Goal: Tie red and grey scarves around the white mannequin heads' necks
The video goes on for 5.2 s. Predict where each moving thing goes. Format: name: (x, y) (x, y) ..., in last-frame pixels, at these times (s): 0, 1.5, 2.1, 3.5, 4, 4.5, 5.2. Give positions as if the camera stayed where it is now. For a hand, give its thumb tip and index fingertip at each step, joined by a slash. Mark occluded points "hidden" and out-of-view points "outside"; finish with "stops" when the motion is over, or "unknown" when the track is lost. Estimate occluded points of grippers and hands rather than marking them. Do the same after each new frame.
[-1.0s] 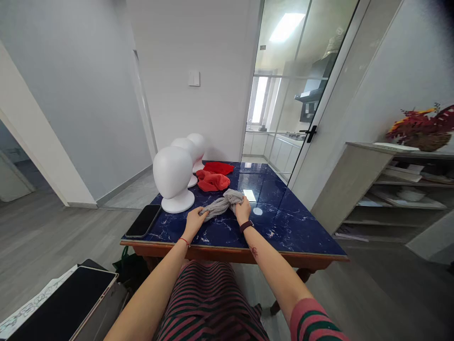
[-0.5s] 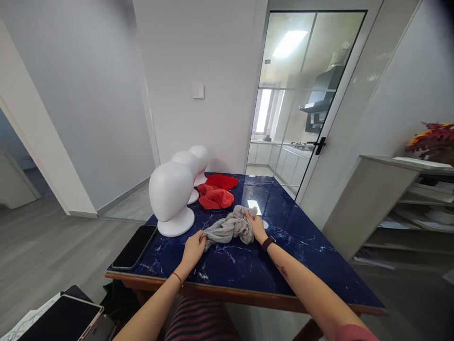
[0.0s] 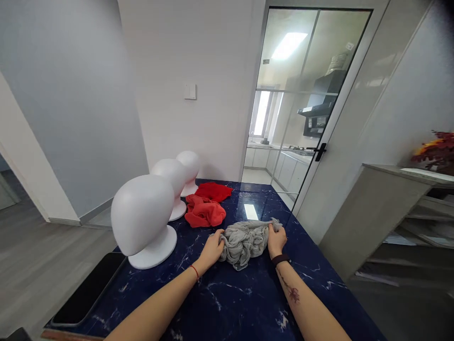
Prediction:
grey scarf: (245, 242) (226, 240) (238, 244) (221, 247) (227, 254) (234, 249) (241, 288)
left hand: (222, 239)/(226, 231) (210, 225)/(214, 226) (202, 223)/(206, 229) (191, 237)/(199, 234) unknown
right hand: (270, 222)/(271, 225) (235, 239)/(233, 237) (278, 219)/(274, 219) (240, 256)/(235, 230) (309, 201)/(303, 193) unknown

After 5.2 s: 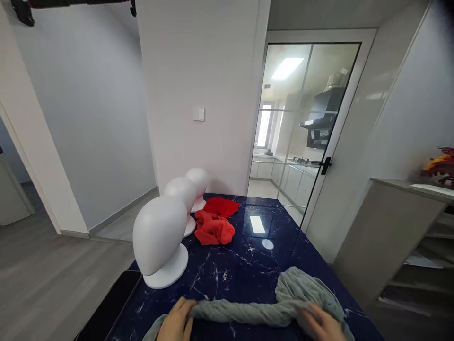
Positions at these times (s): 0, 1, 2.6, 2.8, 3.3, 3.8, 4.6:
grey scarf: (255, 313) (280, 300) (294, 227) (278, 193) (290, 153) (303, 144) (317, 223)
left hand: (192, 315)/(202, 302) (222, 314)/(235, 308) (237, 210)/(238, 201) (234, 222)/(231, 208) (246, 186)/(241, 178) (247, 208)/(246, 207) (251, 254)/(255, 250)
right hand: (305, 303)/(302, 297) (341, 282)/(333, 277) unknown

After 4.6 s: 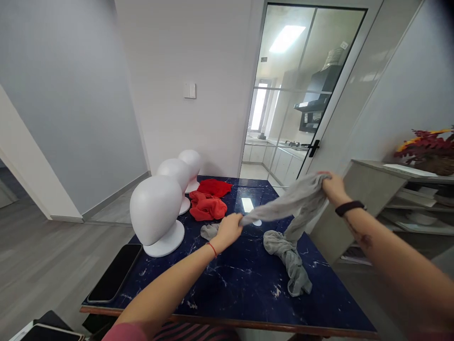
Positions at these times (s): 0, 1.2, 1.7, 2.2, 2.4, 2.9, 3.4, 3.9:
grey scarf: (299, 197) (278, 240) (292, 239) (293, 240) (289, 242) (286, 243) (284, 250) (246, 293)
white mannequin head: (156, 214) (159, 211) (183, 209) (224, 212) stops
left hand: (241, 225)/(245, 222) (169, 233)/(151, 223) (195, 234)/(185, 225) (231, 235)/(212, 220) (231, 238)/(216, 222) (224, 242)/(209, 224) (238, 291)/(236, 253) (183, 255)/(193, 241)

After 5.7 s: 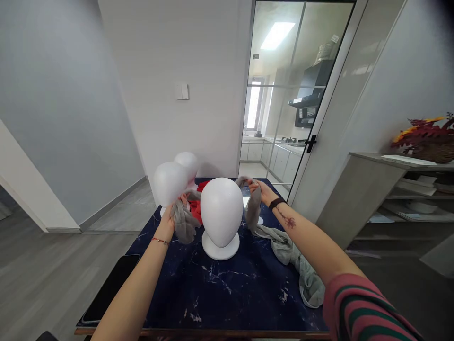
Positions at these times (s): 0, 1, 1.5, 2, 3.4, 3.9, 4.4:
grey scarf: (255, 218) (254, 256) (228, 261) (224, 264) (244, 217) (219, 240) (238, 263)
left hand: (181, 199)/(187, 192) (225, 257)/(227, 248) (221, 263)/(214, 250) (219, 272)/(220, 248) (219, 258)/(223, 255) (215, 261)/(218, 257) (212, 249)/(218, 253)
right hand: (249, 179)/(250, 178) (237, 277)/(241, 282) (221, 272)/(220, 268) (216, 268)/(213, 269) (220, 127)/(211, 132) (231, 155)/(226, 160) (249, 159)/(244, 158)

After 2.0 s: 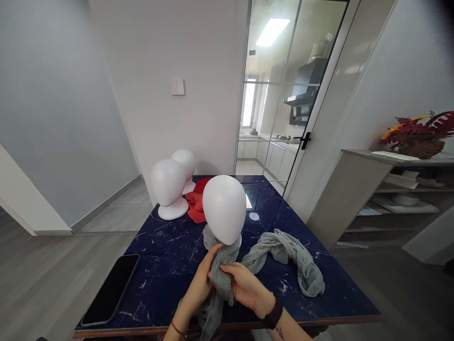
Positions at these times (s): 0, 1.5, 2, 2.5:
grey scarf: (226, 260) (245, 213) (220, 237) (239, 259)
left hand: (221, 268)/(221, 245) (220, 254)/(224, 251) (216, 258)/(219, 254) (213, 245)/(219, 250)
right hand: (218, 264)/(215, 265) (221, 122)/(213, 128) (231, 152)/(225, 157) (248, 156)/(243, 155)

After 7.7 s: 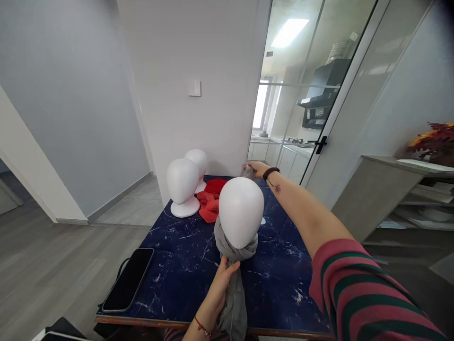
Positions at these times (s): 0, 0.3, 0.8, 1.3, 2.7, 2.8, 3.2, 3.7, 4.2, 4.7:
grey scarf: (233, 254) (234, 253) (247, 269) (235, 269) (238, 264) (238, 265) (235, 266) (236, 260) stops
left hand: (238, 260)/(234, 250) (239, 263)/(234, 253) (239, 266)/(233, 251) (219, 276)/(223, 276) (233, 271)/(233, 268) (232, 273)/(230, 262) (236, 264)/(235, 254) (234, 261)/(234, 262) (229, 253)/(234, 264) (235, 266)/(230, 251)
right hand: (241, 158)/(241, 159) (286, 195)/(280, 199) (249, 296)/(237, 302) (237, 290)/(230, 304) (247, 280)/(240, 275) (248, 280)/(241, 273) (234, 290)/(231, 296) (241, 256)/(238, 257) (243, 249)/(239, 246) (248, 260)/(250, 252)

